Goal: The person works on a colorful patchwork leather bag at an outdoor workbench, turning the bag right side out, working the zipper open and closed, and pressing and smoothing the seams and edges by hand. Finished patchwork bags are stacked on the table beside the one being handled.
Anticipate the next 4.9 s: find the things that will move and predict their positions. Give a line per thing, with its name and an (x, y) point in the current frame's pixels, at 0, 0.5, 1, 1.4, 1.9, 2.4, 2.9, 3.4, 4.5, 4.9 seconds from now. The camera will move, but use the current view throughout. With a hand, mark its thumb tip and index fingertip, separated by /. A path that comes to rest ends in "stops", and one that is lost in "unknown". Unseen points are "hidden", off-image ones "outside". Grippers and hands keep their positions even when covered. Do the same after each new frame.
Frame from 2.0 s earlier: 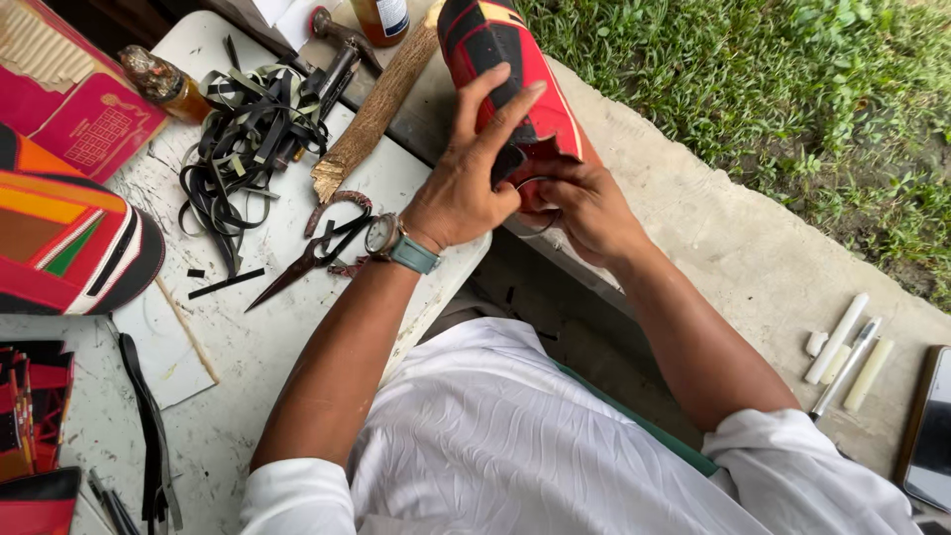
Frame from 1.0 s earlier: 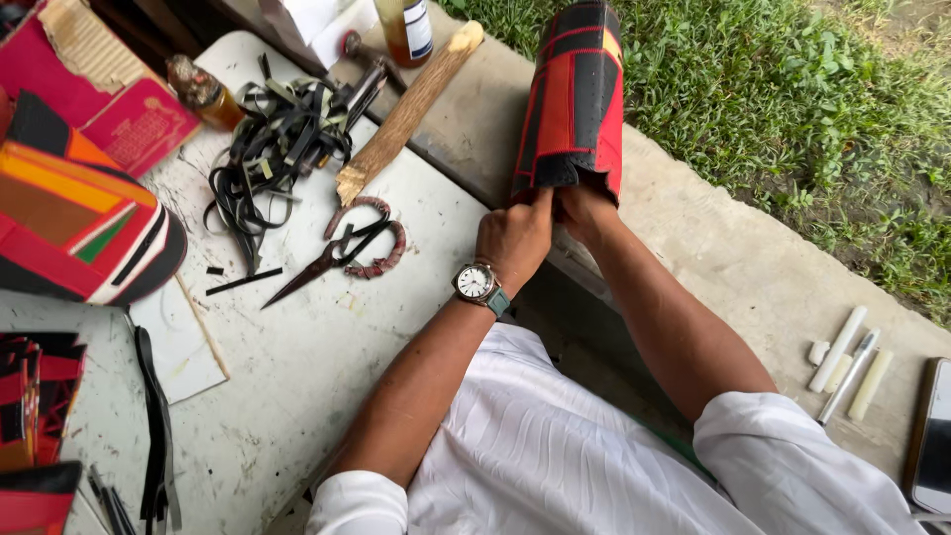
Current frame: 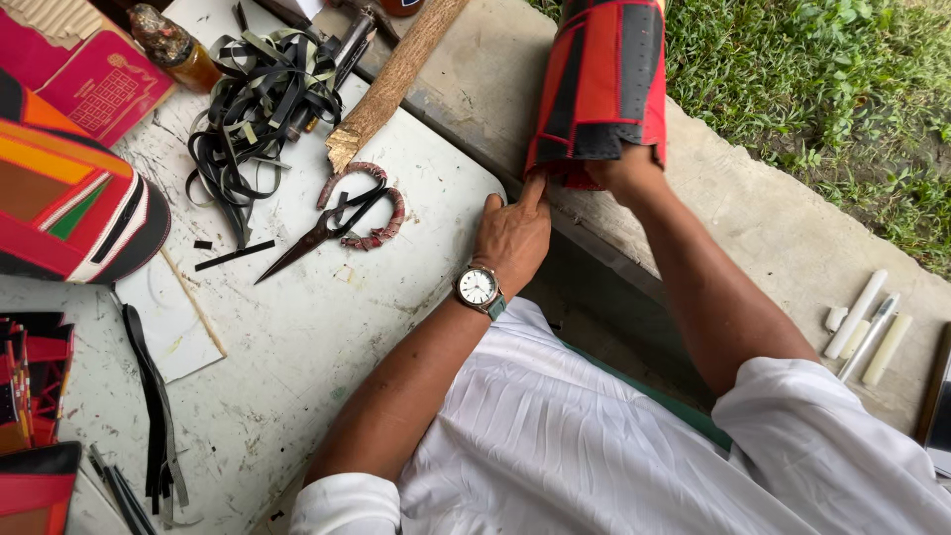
red and black patchwork leather bag: (602, 82) (595, 89) (596, 94) (597, 94) (615, 72) (607, 64) (606, 66) (596, 61) (590, 31) (589, 36)
left hand: (535, 218)/(535, 218) (529, 212)/(539, 193) (535, 210)/(542, 180) (543, 204)/(548, 180) (552, 152)/(551, 74) (541, 118)/(539, 89) (534, 124)/(531, 84) (528, 107)/(525, 92) (521, 95)/(522, 97) (522, 100)/(524, 94)
right hand: (582, 151)/(590, 128) (567, 144)/(566, 128) (559, 150)/(560, 123) (556, 147)/(560, 121) (548, 115)/(552, 68) (567, 139)/(574, 77) (562, 114)/(571, 89) (574, 171)/(554, 133) (535, 135)/(528, 105) unknown

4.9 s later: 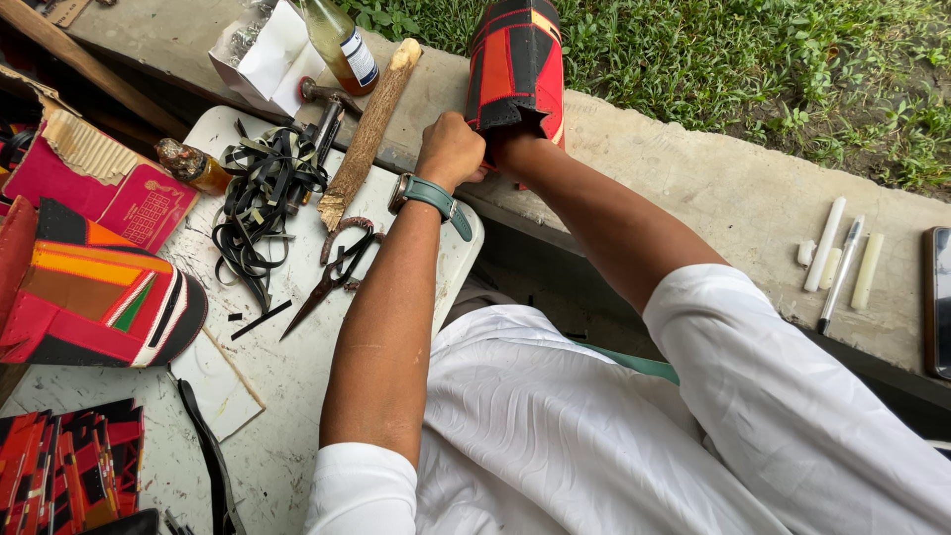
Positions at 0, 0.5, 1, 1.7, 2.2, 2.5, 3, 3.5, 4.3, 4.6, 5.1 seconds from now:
red and black patchwork leather bag: (516, 71) (511, 73) (515, 76) (541, 107) (519, 99) (515, 86) (536, 114) (545, 115) (536, 99) (530, 96) (483, 86)
left hand: (473, 137)/(477, 132) (469, 140)/(473, 133) (474, 134)/(470, 124) (501, 187)/(495, 177) (506, 175)/(493, 172) (494, 170)/(491, 172) (515, 197)/(490, 181) (522, 198)/(500, 184) (517, 193)/(497, 180) (518, 191)/(496, 181) (498, 169)/(502, 159)

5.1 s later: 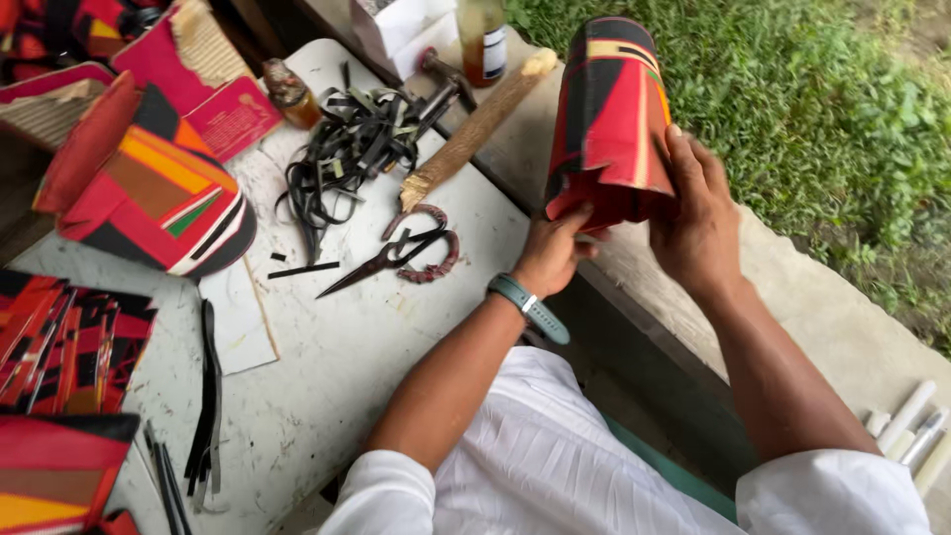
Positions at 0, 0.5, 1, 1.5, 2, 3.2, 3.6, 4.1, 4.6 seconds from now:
red and black patchwork leather bag: (611, 122) (582, 135) (540, 220) (540, 220) (540, 220) (540, 220) (540, 220) (540, 220) (574, 132)
thin black strip: hidden hidden hidden hidden hidden (316, 353) (509, 212) (593, 170) (643, 154)
left hand: (586, 205)/(593, 196) (599, 297)/(592, 309) (303, 313)/(308, 302) (182, 451)/(173, 452) (237, 490)/(246, 485) (274, 407)/(257, 394) (460, 231)/(449, 227) (561, 195)/(551, 194) (573, 199)/(530, 140)
right hand: (648, 192)/(672, 133) (617, 194)/(590, 146) (510, 237)/(512, 174) (330, 368)/(299, 343) (318, 412)/(288, 401) (356, 308)/(355, 303) (529, 259)/(515, 199) (667, 216)/(601, 182) (637, 174)/(628, 174)

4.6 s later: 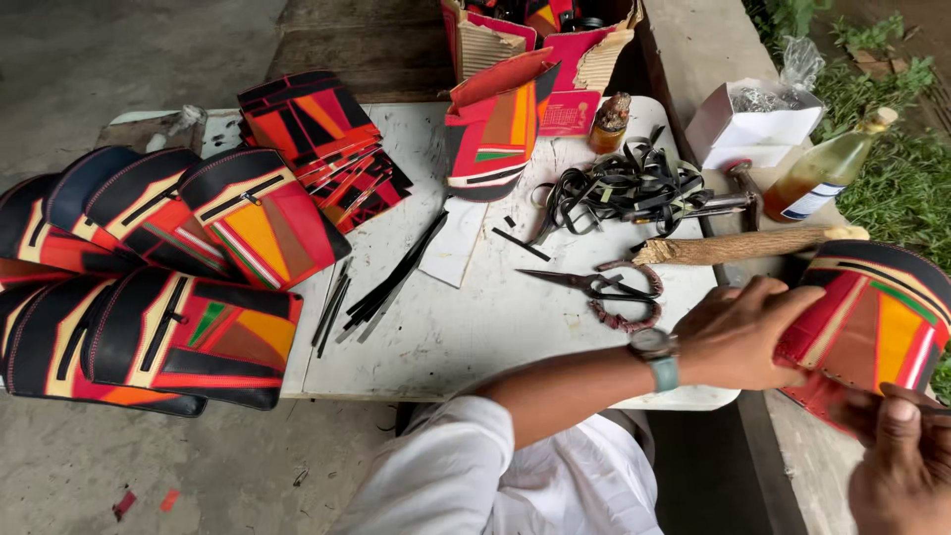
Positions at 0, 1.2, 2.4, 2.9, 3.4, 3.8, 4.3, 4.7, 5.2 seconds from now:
red and black patchwork leather bag: (869, 327) (916, 374) (904, 344) (883, 357) (876, 361) (873, 362) (866, 368) (863, 372) (879, 365)
left hand: (797, 377)/(798, 299) (769, 377)/(809, 344) (772, 346)/(798, 323) (766, 346)/(788, 323) (761, 349)/(784, 324) (760, 350)/(782, 325) (760, 353)/(780, 326) (764, 355)/(781, 324) (735, 394)/(751, 381)
right hand: (890, 408)/(876, 401) (785, 418)/(791, 395) (832, 351)/(852, 324) (795, 365)/(814, 363) (798, 363)/(810, 354) (804, 358)/(816, 351) (800, 362)/(812, 355) (782, 361)/(797, 354) (777, 346)/(798, 322)

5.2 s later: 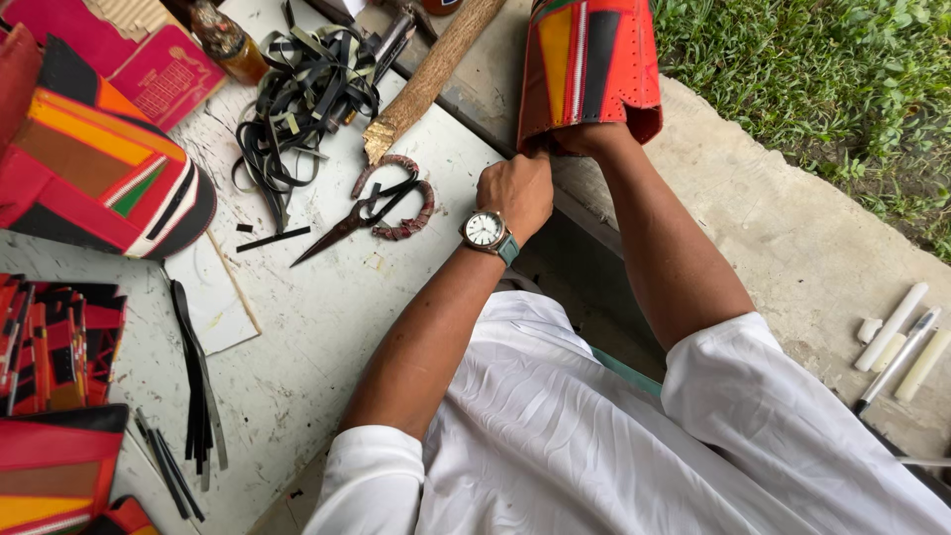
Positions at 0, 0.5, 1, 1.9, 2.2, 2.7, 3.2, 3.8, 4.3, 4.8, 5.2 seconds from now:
red and black patchwork leather bag: (590, 67) (583, 58) (583, 56) (594, 50) (591, 39) (572, 43) (571, 49) (567, 41) (563, 45) (569, 64) (579, 74)
left hand: (535, 181)/(538, 159) (527, 186)/(533, 128) (529, 187)/(534, 127) (529, 141)/(519, 105) (544, 79)/(542, 74) (514, 74)/(514, 77) (506, 81)/(512, 90) (503, 77)/(511, 80) (506, 81)/(510, 85) (515, 143)/(506, 116) (522, 154)/(513, 118)
right hand: (533, 113)/(531, 80) (533, 68)/(546, 10) (540, 52)/outside (553, 26)/outside (553, 92)/(543, 68) (538, 127)/(536, 129) (542, 125)/(530, 96) (529, 116)/(525, 102) (510, 98)/(507, 77) (521, 67)/(526, 25) (528, 84)/(536, 40)

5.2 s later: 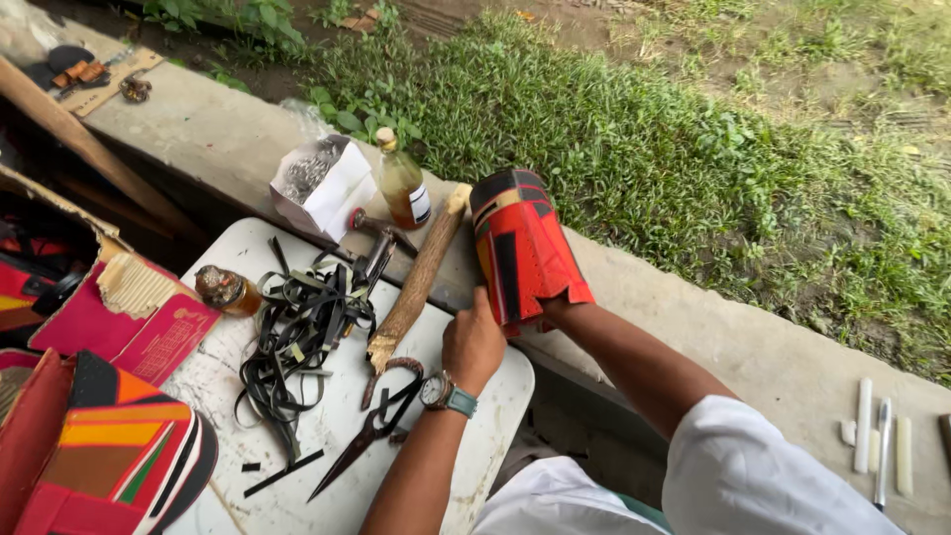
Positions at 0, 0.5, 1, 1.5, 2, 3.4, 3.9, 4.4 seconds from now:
red and black patchwork leather bag: (528, 250) (526, 245) (529, 242) (526, 245) (525, 239) outside (362, 455) (354, 468)
left hand: (497, 321)/(482, 292) (496, 320)/(486, 300) (495, 307)/(487, 295) (490, 311)/(482, 296) (493, 266)/(488, 266) outside (438, 507)/(360, 466) outside
right hand: (487, 263)/(486, 229) (513, 295)/(507, 262) (525, 293)/(521, 281) (554, 347)/(532, 318) (564, 341)/(524, 316) outside (422, 373)/(406, 339) (421, 437)/(413, 429)

